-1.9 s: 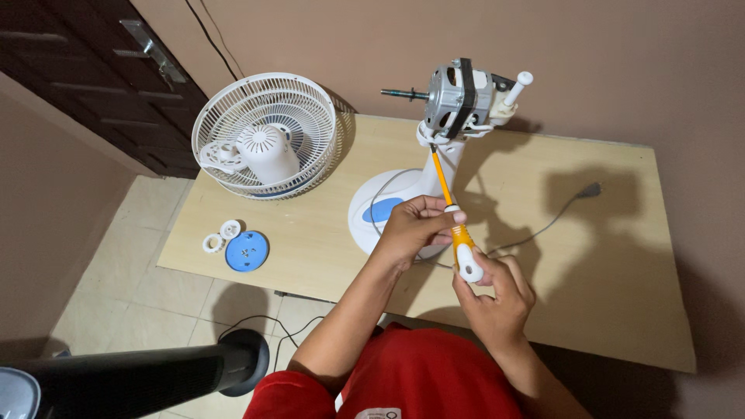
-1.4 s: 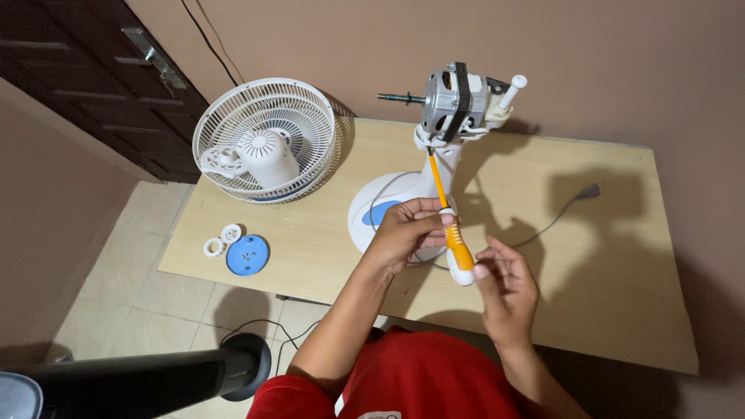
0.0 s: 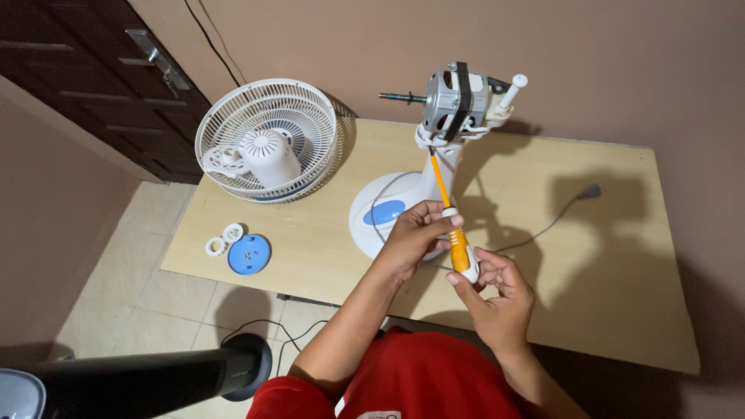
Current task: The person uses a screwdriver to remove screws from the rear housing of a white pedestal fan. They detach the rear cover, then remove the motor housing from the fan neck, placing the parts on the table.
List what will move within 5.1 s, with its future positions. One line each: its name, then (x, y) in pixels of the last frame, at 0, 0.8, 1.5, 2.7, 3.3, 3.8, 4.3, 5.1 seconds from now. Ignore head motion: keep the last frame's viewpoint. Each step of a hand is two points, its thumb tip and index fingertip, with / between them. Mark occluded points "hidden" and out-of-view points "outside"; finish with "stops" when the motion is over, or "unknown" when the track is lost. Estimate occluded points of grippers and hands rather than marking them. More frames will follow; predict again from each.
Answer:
orange and white screwdriver: (453, 226) (456, 219) (454, 216) (453, 219) (455, 220) (461, 223) (450, 234) (385, 238)
small metal screw: (430, 147) (430, 147) (430, 147) (429, 149) (428, 149) (429, 157) (405, 178) hidden
left hand: (457, 219)/(454, 212) (449, 218)/(451, 202) (434, 179)/(439, 172) (422, 151)/(432, 153) (422, 151)/(432, 152) (424, 157)/(432, 157) (405, 172)/(400, 173) (301, 212)/(303, 213)
right hand: (453, 276)/(476, 251) (466, 267)/(474, 239) (464, 264)/(470, 241) (485, 264)/(470, 239) (457, 272)/(476, 244) (470, 275)/(488, 251) (477, 275)/(480, 255) (423, 261)/(415, 248)

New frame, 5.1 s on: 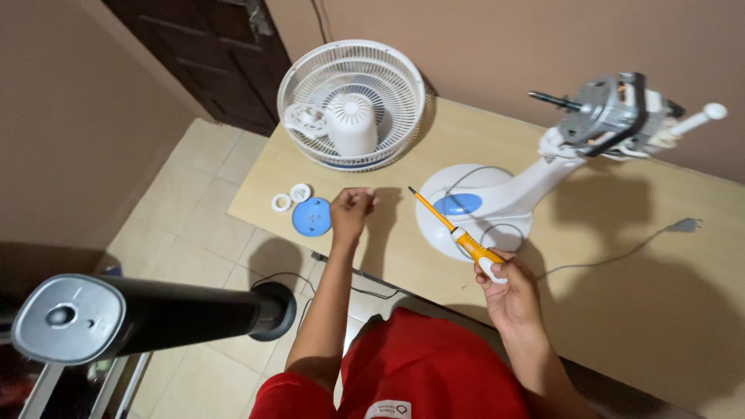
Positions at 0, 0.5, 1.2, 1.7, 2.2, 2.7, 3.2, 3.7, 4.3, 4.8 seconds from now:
orange and white screwdriver: (459, 235) (417, 244) (424, 247) (477, 258) (556, 256) (571, 241) (578, 234) (565, 234) stops
left hand: (367, 191)/(368, 192) (308, 212)/(307, 209) (329, 200)/(336, 197) (446, 217)/(449, 208) (531, 183)/(523, 143) (548, 178)/(556, 145) (543, 174)/(552, 137) (551, 173)/(556, 145) stops
right hand: (498, 267)/(490, 251) (453, 271)/(446, 256) (442, 281)/(430, 266) (491, 302)/(474, 277) (565, 281)/(540, 267) (590, 263)/(559, 256) (599, 253)/(568, 252) (577, 253)/(555, 256) (576, 251)/(557, 261) (576, 252)/(556, 263)

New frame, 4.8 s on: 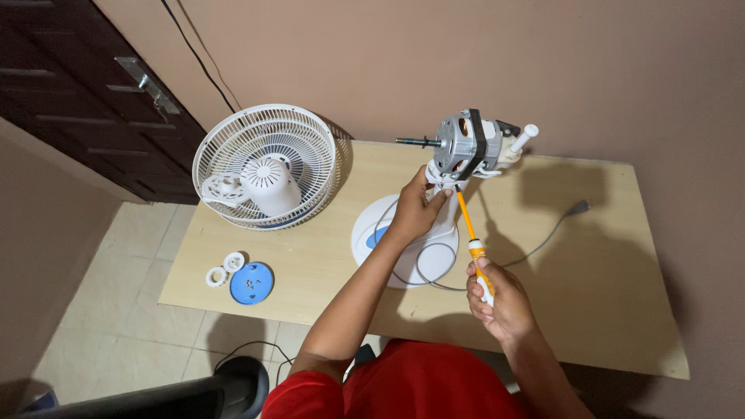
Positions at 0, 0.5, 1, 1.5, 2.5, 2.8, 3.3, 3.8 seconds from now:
right hand: (485, 261)/(472, 274) (471, 266)/(467, 275) (481, 273)/(464, 264) (504, 270)/(469, 260) (506, 271)/(471, 263) (493, 276)/(469, 267) (470, 281)/(472, 267) (480, 279)/(466, 267)

